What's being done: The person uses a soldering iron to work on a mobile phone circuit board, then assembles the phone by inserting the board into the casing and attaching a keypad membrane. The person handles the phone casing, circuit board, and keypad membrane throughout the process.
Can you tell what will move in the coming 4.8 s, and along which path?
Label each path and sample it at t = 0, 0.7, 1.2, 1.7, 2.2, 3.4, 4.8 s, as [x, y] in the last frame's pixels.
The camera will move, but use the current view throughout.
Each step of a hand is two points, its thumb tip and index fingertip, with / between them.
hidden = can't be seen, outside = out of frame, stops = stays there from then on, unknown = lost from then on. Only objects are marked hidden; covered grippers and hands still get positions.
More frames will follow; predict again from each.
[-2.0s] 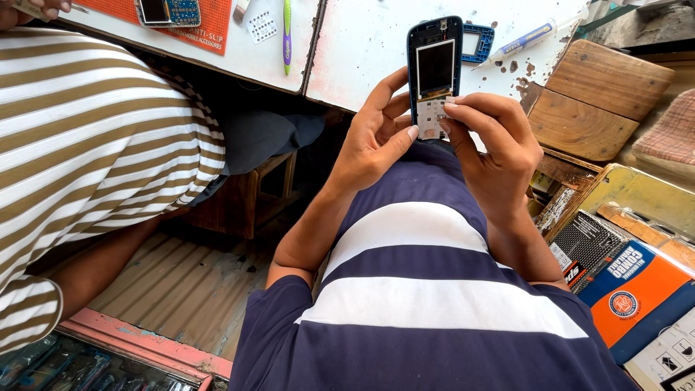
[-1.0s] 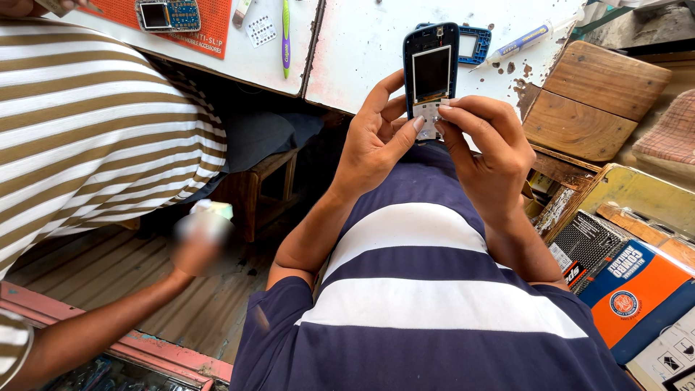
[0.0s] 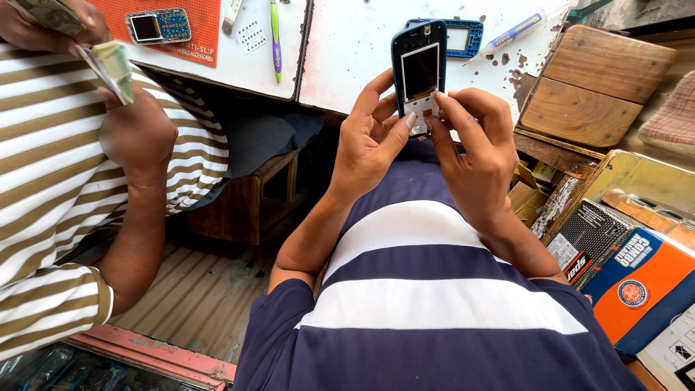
blue phone body with screen and circuit board: [420, 78] [418, 82] [419, 83] [415, 82] [407, 86] [392, 125] [387, 128]
left hand: [411, 118]/[402, 68] [406, 121]/[398, 71] [411, 126]/[400, 70] [416, 132]/[395, 67] [411, 132]/[395, 71] [395, 154]/[390, 99] [393, 156]/[384, 102]
right hand: [432, 118]/[440, 96] [454, 113]/[459, 89] [434, 129]/[441, 93] [434, 131]/[437, 92] [424, 121]/[431, 94] [385, 128]/[399, 47] [393, 95]/[401, 41]

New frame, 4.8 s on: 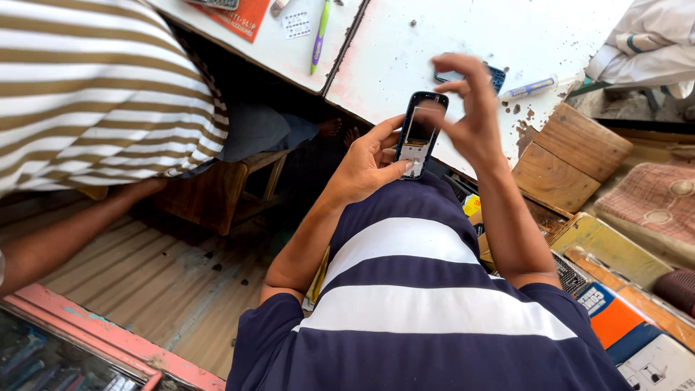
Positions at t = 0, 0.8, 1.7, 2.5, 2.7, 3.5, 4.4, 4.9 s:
blue phone body with screen and circuit board: [420, 135] [327, 132] [331, 122] [408, 68] [394, 71] stops
blue phone front cover with keypad: [470, 75] [470, 75] [475, 89] [436, 91] [369, 82] [320, 71] [344, 68] [338, 68]
green and purple toothbrush: [323, 29] [323, 29] [323, 29] [323, 29] [323, 29] [389, 117] [370, 110] [404, 121]
left hand: [409, 166]/[410, 116] [358, 159]/[330, 112] [343, 138]/[335, 106] [408, 72]/[392, 35] [339, 69]/[378, 55] [291, 76]/[321, 41] [311, 79]/[343, 38] [307, 74]/[343, 37]
right hand: [425, 109]/[445, 64] [482, 106]/[486, 87] [489, 87]/[500, 61] [433, 79]/[456, 36] [386, 47]/[389, 11] [400, 125]/[400, 105] [387, 145]/[371, 118] [404, 148]/[392, 124]

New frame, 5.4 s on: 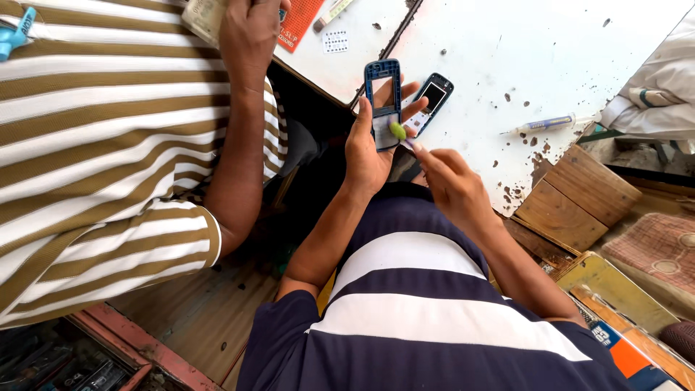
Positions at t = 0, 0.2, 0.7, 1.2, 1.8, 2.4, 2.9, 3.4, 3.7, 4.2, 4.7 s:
blue phone body with screen and circuit board: [429, 104] [429, 104] [429, 104] [429, 104] [429, 104] [439, 89] [561, 194] [504, 128] [505, 123] [495, 117] [473, 133]
blue phone front cover with keypad: [383, 104] [402, 115] [403, 123] [398, 122] [424, 125] [507, 164] [531, 165] [542, 195] [483, 130] [467, 130] [450, 141]
green and purple toothbrush: [421, 153] [451, 95] [436, 113] [441, 106] [498, 77] stops
left hand: [363, 95]/[404, 74] [380, 103]/[418, 89] [379, 108]/[414, 96] [376, 108]/[410, 101] [405, 109]/[416, 110] [431, 115]/[418, 75] [489, 263]/[489, 184] [411, 167]/[403, 109] [446, 159]/[434, 97] [456, 164]/[449, 105] [438, 140]/[437, 108]
right hand: [429, 152]/[419, 127] [447, 128]/[437, 102] [454, 119]/[443, 99] [467, 106]/[459, 86] [432, 132]/[449, 101] [535, 161]/[517, 133] [565, 166]/[540, 134] [554, 214]/[515, 175] [476, 164]/[488, 120] [457, 171]/[470, 121] [442, 170]/[451, 129]

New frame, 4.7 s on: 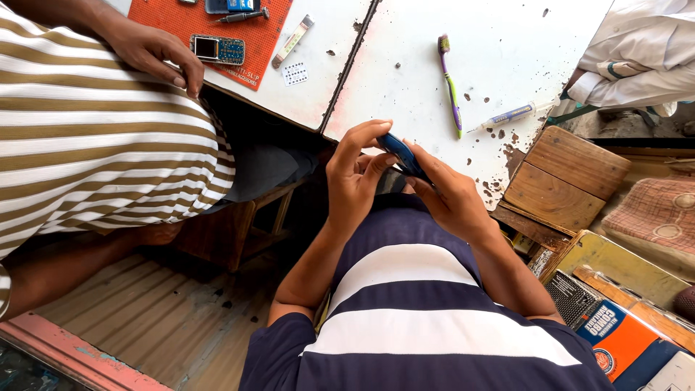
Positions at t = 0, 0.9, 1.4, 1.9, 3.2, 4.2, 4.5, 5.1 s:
blue phone body with screen and circuit board: [404, 160] [406, 153] [419, 146] [412, 154] [404, 158] [401, 171] [402, 172] [371, 158]
blue phone front cover with keypad: [409, 155] [406, 147] [419, 139] [412, 146] [397, 145] [400, 161] [400, 161] hidden
left hand: [397, 157]/[388, 128] [399, 164]/[389, 137] [397, 157]/[393, 137] [400, 157]/[402, 143] [405, 162]/[402, 152] [398, 182]/[394, 164] [402, 181]/[397, 165] [374, 150]/[356, 124]
right hand: [409, 183]/[408, 144] [436, 149]/[448, 132] [451, 142]/[458, 118] [416, 158]/[422, 145] [414, 159]/[421, 152] [413, 175]/[425, 162] [414, 173]/[423, 162] [404, 172]/[399, 148]

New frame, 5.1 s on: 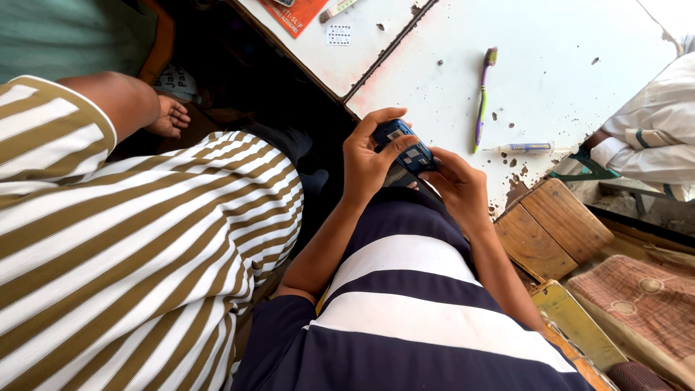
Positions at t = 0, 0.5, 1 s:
blue phone body with screen and circuit board: [405, 149] [424, 141] [436, 137]
left hand: [415, 139]/[404, 110] [427, 131]/[418, 105] [440, 126]/[435, 99]
right hand: [425, 175]/[428, 150] [418, 176]/[440, 133] [425, 161]/[443, 119]

